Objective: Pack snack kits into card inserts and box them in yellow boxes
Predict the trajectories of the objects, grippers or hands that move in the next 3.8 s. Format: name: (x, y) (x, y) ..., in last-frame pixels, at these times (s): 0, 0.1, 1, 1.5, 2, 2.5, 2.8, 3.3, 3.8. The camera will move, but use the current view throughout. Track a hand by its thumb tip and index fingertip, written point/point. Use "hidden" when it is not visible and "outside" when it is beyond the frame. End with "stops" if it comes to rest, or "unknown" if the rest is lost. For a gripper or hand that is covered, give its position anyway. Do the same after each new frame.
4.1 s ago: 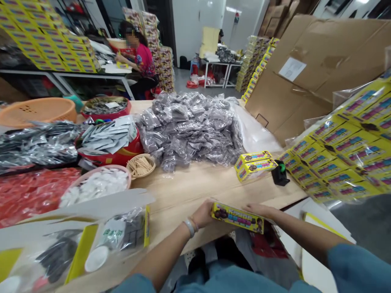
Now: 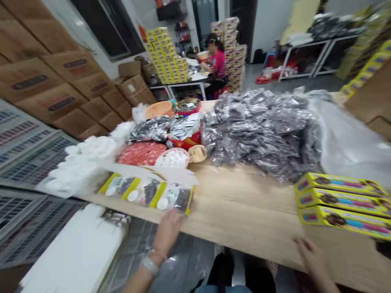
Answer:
yellow snack kit box: (175, 198) (174, 198) (239, 227) (251, 246) (236, 228) (235, 232) (242, 218) (250, 220) (381, 234)
left hand: (185, 215)/(184, 207) (159, 210)/(159, 204) (225, 206)/(228, 198) unknown

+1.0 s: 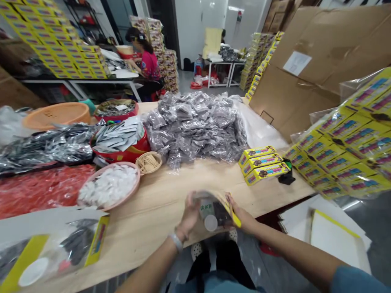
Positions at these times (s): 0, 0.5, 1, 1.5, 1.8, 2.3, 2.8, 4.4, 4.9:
yellow snack kit box: (213, 213) (226, 221) (215, 213) (216, 218) (216, 203) (221, 201) (275, 175) (275, 176) (275, 182)
right hand: (231, 216)/(227, 198) (237, 211)/(237, 205) (196, 201)/(189, 210) (194, 209)/(185, 211) (225, 198)/(219, 193) (226, 218)/(223, 193) (292, 171)/(290, 172) (291, 188)/(292, 193) unknown

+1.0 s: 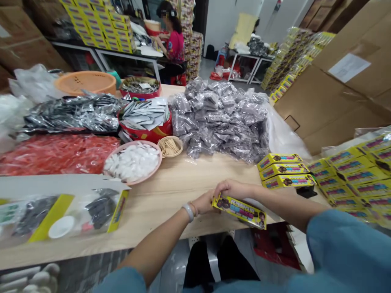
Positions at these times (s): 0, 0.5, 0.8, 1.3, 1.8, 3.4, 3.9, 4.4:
yellow snack kit box: (239, 211) (238, 215) (237, 200) (241, 200) (298, 185) (299, 185) (296, 191) (296, 191)
yellow snack kit box: (87, 213) (87, 213) (87, 213) (87, 213) hidden hidden (101, 215) (121, 224)
yellow snack kit box: (21, 218) (21, 218) (21, 218) (21, 218) (21, 218) (21, 218) (21, 218) (13, 255)
clear packet with dark mold: (34, 215) (34, 215) (34, 215) (34, 215) (34, 215) (34, 215) (34, 215) (65, 233)
left hand: (223, 215)/(228, 195) (222, 214)/(228, 197) (225, 207)/(228, 193) (231, 210)/(241, 190) (301, 191)/(305, 185) (294, 190)/(298, 178) (85, 229)/(68, 226) (76, 247)/(82, 245)
right hand: (221, 195)/(213, 202) (218, 202)/(208, 202) (249, 197)/(241, 191) (247, 217)/(244, 192) (317, 184)/(313, 185) (313, 202)/(314, 206) unknown

